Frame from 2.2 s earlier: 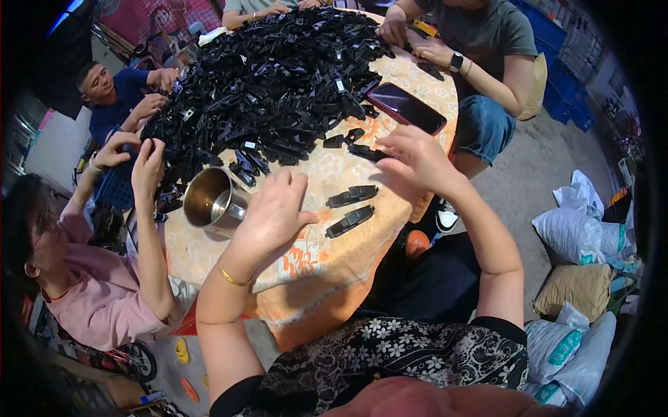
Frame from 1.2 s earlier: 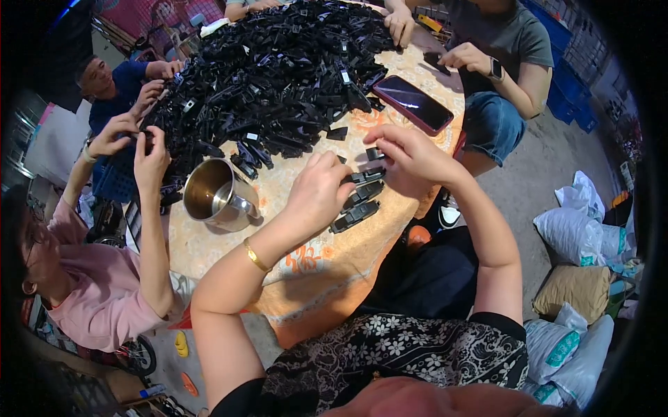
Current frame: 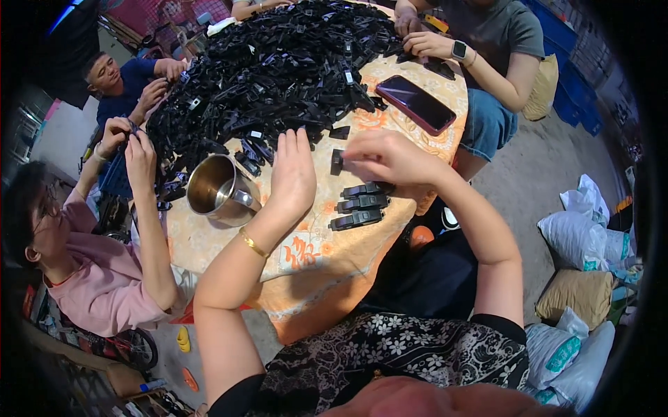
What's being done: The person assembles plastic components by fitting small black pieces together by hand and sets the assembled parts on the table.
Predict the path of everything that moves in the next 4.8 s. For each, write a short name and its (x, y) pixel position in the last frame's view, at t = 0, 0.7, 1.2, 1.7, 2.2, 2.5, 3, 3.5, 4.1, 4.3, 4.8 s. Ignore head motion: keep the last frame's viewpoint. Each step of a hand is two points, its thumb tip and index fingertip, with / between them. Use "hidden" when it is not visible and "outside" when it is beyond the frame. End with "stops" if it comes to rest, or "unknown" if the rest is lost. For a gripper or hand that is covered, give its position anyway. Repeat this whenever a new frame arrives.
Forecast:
long black plastic component: (362, 204) (362, 204) (362, 204) (362, 204) (362, 204) (362, 204) (362, 204) (362, 204) (362, 204) (358, 217) hidden
long black plastic component: (365, 191) (365, 191) (365, 191) (365, 191) (365, 191) (365, 191) (365, 191) (365, 191) (357, 205) hidden hidden
small black plastic cap: (337, 162) (375, 158) (373, 146) hidden hidden hidden hidden hidden hidden hidden hidden
small black plastic cap: (339, 132) (339, 132) (339, 132) (339, 132) (338, 133) (351, 143) (372, 161) (364, 162) hidden hidden hidden
long black plastic component: hidden (348, 172) (349, 159) (345, 160) (363, 185) (363, 185) (363, 185) (363, 185) (361, 191) hidden hidden
long black plastic component: hidden hidden hidden hidden hidden (321, 158) (339, 168) (346, 170) (345, 185) (345, 188) hidden
left hand: (300, 155)/(301, 128) (332, 172)/(344, 149) (333, 172)/(337, 159) (334, 169)/(329, 163) (309, 154)/(310, 136) (315, 169)/(316, 155) (332, 178)/(329, 162) (333, 180)/(325, 172) (317, 146)/(294, 129) (300, 143)/(267, 124) (344, 175)/(321, 143)
right hand: (362, 176)/(349, 164) (387, 159)/(377, 145) (378, 157)/(371, 142) (360, 165)/(352, 151) (356, 143)/(346, 132) (360, 149)/(354, 144) (379, 169)/(368, 156) (371, 172)/(367, 158) (364, 213)/(340, 169) (371, 248)/(341, 196) (391, 259)/(364, 225)

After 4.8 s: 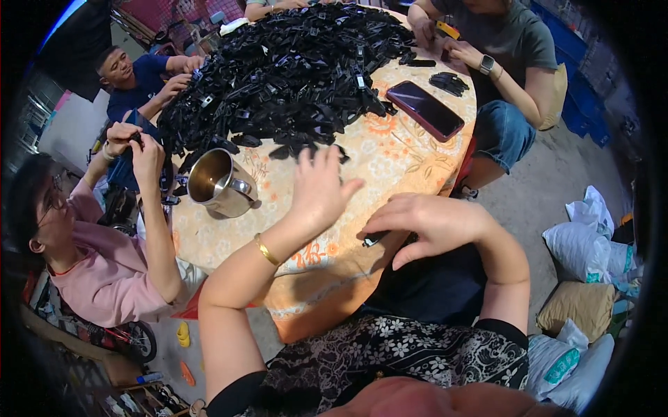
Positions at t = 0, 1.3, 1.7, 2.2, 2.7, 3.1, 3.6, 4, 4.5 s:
long black plastic component: hidden hidden hidden (437, 221) (437, 221) (437, 221) (437, 221) (437, 221) (416, 209)
left hand: (350, 177)/(329, 145) (348, 184)/(350, 164) (348, 146)/(349, 130) (394, 178)/(409, 165) (433, 276)/(439, 265) (446, 293)/(448, 289) (457, 314)/(465, 309) (455, 315)/(463, 308) (441, 299)/(437, 296)
right hand: (394, 262)/(368, 227) (359, 170)/(360, 158) (413, 216)/(415, 205) (425, 250)/(423, 246) (381, 286)/(383, 282) (400, 283)/(401, 282) (410, 296)/(409, 295) (435, 270)/(435, 270) (403, 215)/(402, 212)

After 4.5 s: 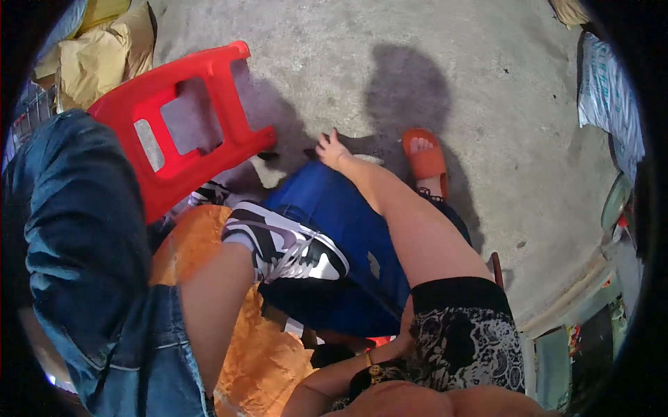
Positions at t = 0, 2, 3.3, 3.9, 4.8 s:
long black plastic component: hidden (275, 416) (275, 416) (279, 411) (287, 406)
small black plastic cap: hidden (240, 366) (256, 370) (273, 381) hidden
left hand: (429, 289)/(427, 272) (306, 353)/(278, 362) (362, 366)/(358, 362) (286, 383)/(275, 382) (280, 387)/(270, 387)
right hand: (319, 158)/(315, 153) (359, 365)/(346, 368) (263, 380)/(249, 378) (282, 394)/(267, 390) (274, 390)/(266, 384)

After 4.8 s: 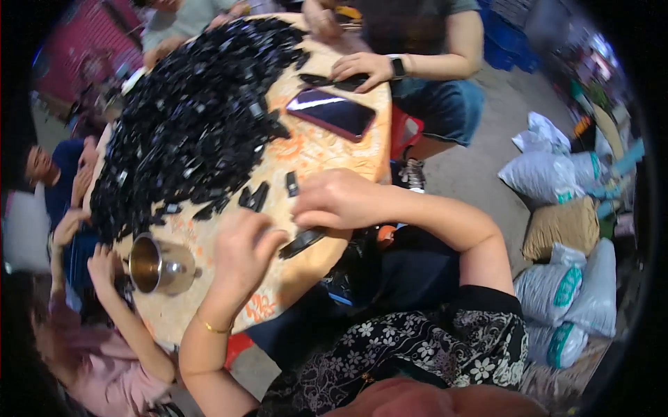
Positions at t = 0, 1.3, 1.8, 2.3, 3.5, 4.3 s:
long black plastic component: (258, 196) (292, 219) (292, 223) (303, 231) stops
small black plastic cap: (292, 185) (310, 195) (308, 210) hidden hidden hidden
long black plastic component: (245, 198) (245, 198) (245, 198) (246, 197) (285, 199) (283, 205)
left hand: (282, 236)/(267, 226) (285, 232)/(277, 222) (285, 234)/(278, 228) (248, 223)/(253, 214) (278, 210)/(273, 197) (276, 217)/(268, 208)
right hand: (304, 222)/(299, 212) (322, 205)/(313, 189) (321, 216)/(309, 202) (327, 228)/(317, 214) (303, 132)/(299, 123) (310, 194)/(300, 181)

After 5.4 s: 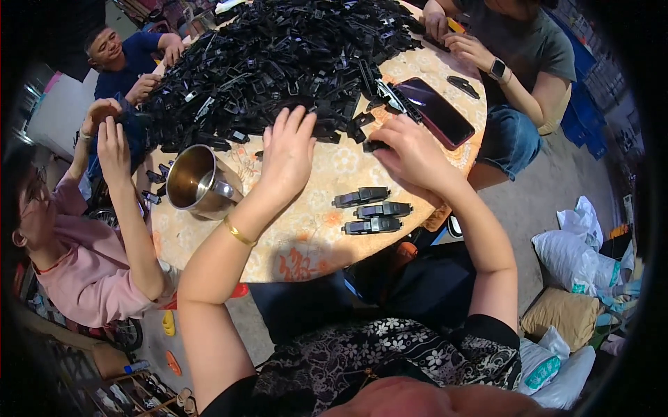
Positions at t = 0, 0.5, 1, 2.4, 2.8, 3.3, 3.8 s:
long black plastic component: hidden (353, 168) (365, 184) hidden hidden hidden hidden
small black plastic cap: (374, 146) (380, 163) (373, 175) hidden hidden hidden hidden
long black plastic component: hidden (274, 176) (274, 176) (356, 195) (347, 198) (353, 195) (353, 197)
small black plastic cap: hidden hidden hidden (344, 145) (351, 152) (386, 181) (374, 189)
left hand: (312, 138)/(312, 115) (336, 180)/(332, 168) (353, 204)/(349, 198) (339, 208)/(339, 198) (335, 209)/(329, 199) (341, 204)/(337, 191) (343, 207)/(338, 193)
right hand: (382, 155)/(376, 139) (384, 170)/(385, 157) (380, 186)/(378, 170) (369, 187)/(362, 173) (357, 162)/(361, 148) (397, 192)/(381, 175) (384, 201)/(376, 181)

